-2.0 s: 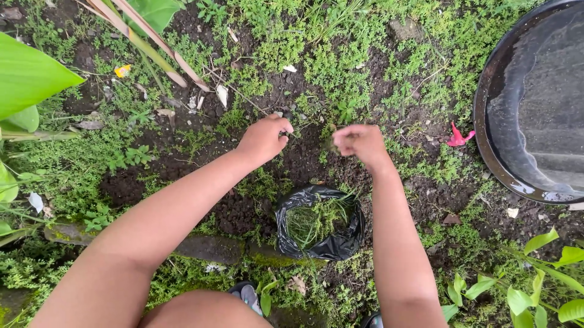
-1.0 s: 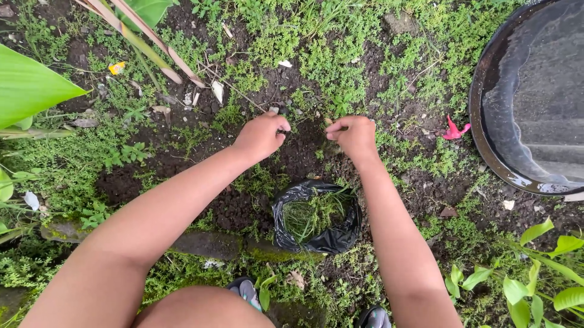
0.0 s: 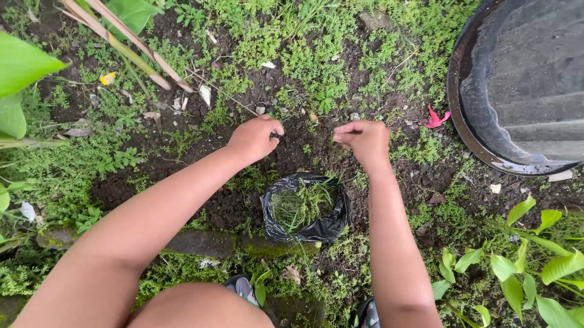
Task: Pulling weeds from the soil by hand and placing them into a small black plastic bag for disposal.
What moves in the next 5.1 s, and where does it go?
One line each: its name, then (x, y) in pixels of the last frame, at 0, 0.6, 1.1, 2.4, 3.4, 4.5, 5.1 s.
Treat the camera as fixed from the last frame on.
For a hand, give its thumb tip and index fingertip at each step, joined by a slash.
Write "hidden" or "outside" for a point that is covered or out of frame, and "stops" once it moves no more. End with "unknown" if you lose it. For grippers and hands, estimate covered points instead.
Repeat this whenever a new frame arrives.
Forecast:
small weed with soil on its roots: (335, 146) (332, 166) (318, 192) (305, 209) hidden hidden hidden
left hand: (276, 144)/(280, 139) (277, 149)/(281, 144) (277, 153)/(281, 148) (290, 164)/(292, 163) (302, 171)/(303, 171) (281, 137)/(285, 138) (276, 132)/(282, 134)
right hand: (337, 138)/(336, 129) (330, 157)/(335, 146) (315, 183)/(318, 172) (310, 209)/(305, 199) (313, 189)/(311, 190) (324, 104)/(325, 89) (328, 98)/(332, 98)

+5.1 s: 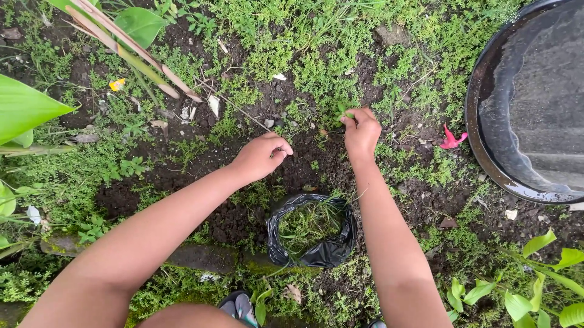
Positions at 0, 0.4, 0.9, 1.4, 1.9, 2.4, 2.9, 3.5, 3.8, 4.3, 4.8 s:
small black plastic bag: (311, 231) (311, 231) (311, 231) (310, 230) (314, 227) (309, 222) (283, 160) (278, 159) (281, 158) stops
broad-leaved weed seedling: (343, 113) (357, 104) (336, 153) (331, 185) (317, 216) (323, 208) (323, 208) hidden hidden hidden hidden
left hand: (284, 155)/(290, 156) (284, 153)/(290, 155) (282, 158)/(288, 160) (310, 201)/(307, 200) (309, 200)/(307, 197) (284, 198)/(287, 183) (262, 145)/(260, 140) (288, 109)/(273, 98) (276, 114)/(267, 108) (264, 101)/(254, 103) (253, 100)/(248, 106)
right hand: (339, 118)/(343, 118) (355, 105)/(355, 105) (332, 159)/(334, 156) (327, 192)/(329, 187) (322, 224)/(321, 215) (329, 217)/(341, 201) (316, 159)/(326, 150) (301, 146)/(312, 134) (296, 148)/(307, 135) (314, 125)/(316, 115) (347, 116)/(341, 112)

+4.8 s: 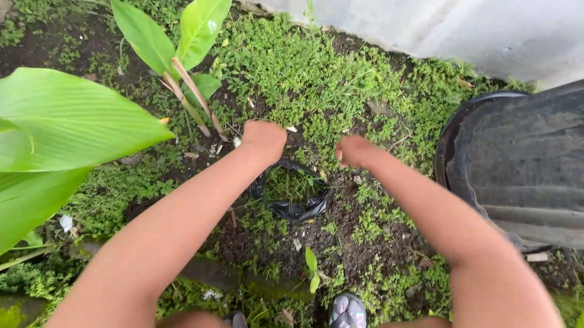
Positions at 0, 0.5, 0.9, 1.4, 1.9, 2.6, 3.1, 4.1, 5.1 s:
small grass tuft with a soil clump: hidden hidden (337, 145) (336, 149) (366, 139) (378, 162) (376, 159) (340, 159) (332, 154)
left hand: (273, 146)/(268, 150) (271, 145)/(267, 153) (262, 145)/(258, 154) (266, 145)/(262, 153) (261, 145)/(257, 155) (259, 146)/(254, 153) (253, 147)/(247, 155) (254, 145)/(250, 154) (265, 136)/(265, 140)
right hand: (342, 164)/(338, 161) (344, 164)/(342, 150) (334, 161)/(331, 149) (339, 156)/(340, 158) (373, 139)/(370, 139) (375, 153)/(373, 157) (377, 158)/(373, 157) (345, 153)/(344, 149) (336, 150)/(334, 145)

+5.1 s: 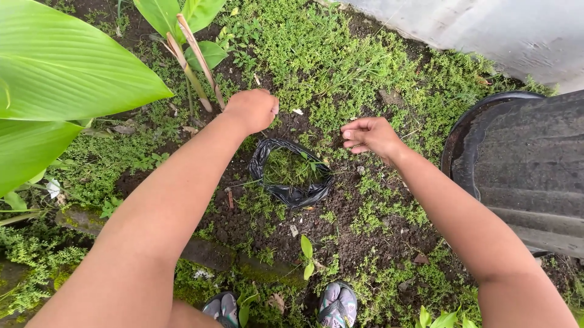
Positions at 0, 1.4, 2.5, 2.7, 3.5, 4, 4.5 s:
long-stemmed grass weed: (350, 76) (350, 76) (334, 73) (330, 76) (346, 62) (317, 87) (319, 94)
left hand: (271, 113)/(270, 118) (284, 106)/(288, 100) (275, 108)/(277, 106) (277, 110)/(279, 110) (290, 112)/(292, 115) (298, 97)/(313, 86) (308, 97)/(307, 92)
right hand: (345, 135)/(343, 130) (339, 99)/(339, 96) (321, 85)/(321, 87) (321, 91)/(321, 94) (339, 71)/(341, 76) (327, 113)/(327, 109) (326, 102)/(324, 101)

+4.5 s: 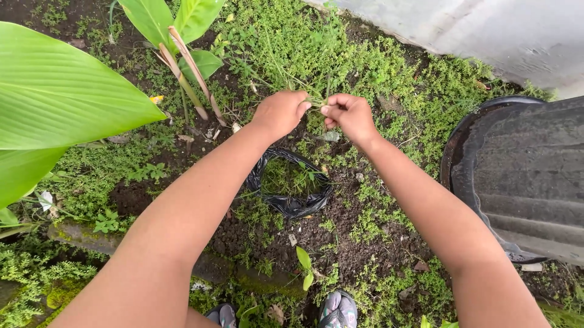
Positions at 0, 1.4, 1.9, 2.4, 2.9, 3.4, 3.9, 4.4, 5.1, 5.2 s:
small black plastic bag: (289, 181) (289, 181) (289, 181) (289, 181) (289, 182) (281, 180) (280, 177) (278, 178) (282, 176) (284, 177)
long-stemmed grass weed: (318, 103) (334, 115) (336, 105) (314, 130) (292, 142) (280, 163) (280, 166) (267, 161) (277, 170) (280, 170)
left hand: (307, 106)/(306, 101) (331, 114)/(332, 124) (331, 101)/(335, 108) (272, 141)/(266, 133) (267, 146)/(267, 133) (266, 145)/(267, 134) (265, 143)/(268, 135) (257, 141)/(261, 132) stops
right hand: (326, 111)/(323, 109) (339, 111)/(337, 112) (323, 114)/(337, 106) (308, 134)/(315, 133) (287, 149)/(297, 148) (279, 173)/(280, 172) (290, 174)/(287, 171) (260, 147)/(260, 142) (285, 172)/(281, 163) (292, 164)/(292, 158)

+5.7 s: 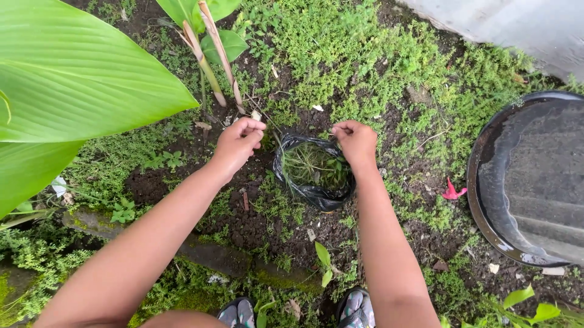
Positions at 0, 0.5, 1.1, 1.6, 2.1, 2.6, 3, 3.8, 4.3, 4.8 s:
thin weed sprig with roots: hidden hidden (323, 88) (323, 93) (332, 101) (334, 112) (334, 125) (340, 138) (325, 155) (322, 160)
left hand: (259, 133)/(264, 128) (274, 115)/(280, 106) (288, 107)/(293, 97) (287, 108)/(292, 99) (283, 110)/(289, 102) (279, 112)/(285, 103) (281, 113)/(289, 103) (282, 117)/(292, 109) (284, 117)/(293, 110) (285, 121)/(292, 114)
right hand: (332, 134)/(332, 131) (331, 116)/(332, 109) (313, 105)/(318, 89) (322, 94)/(321, 94) (339, 105)/(341, 100) (340, 116)/(334, 110) (337, 122)/(335, 120) (349, 131)/(348, 130) (329, 150)/(329, 146) (325, 153)/(321, 147)

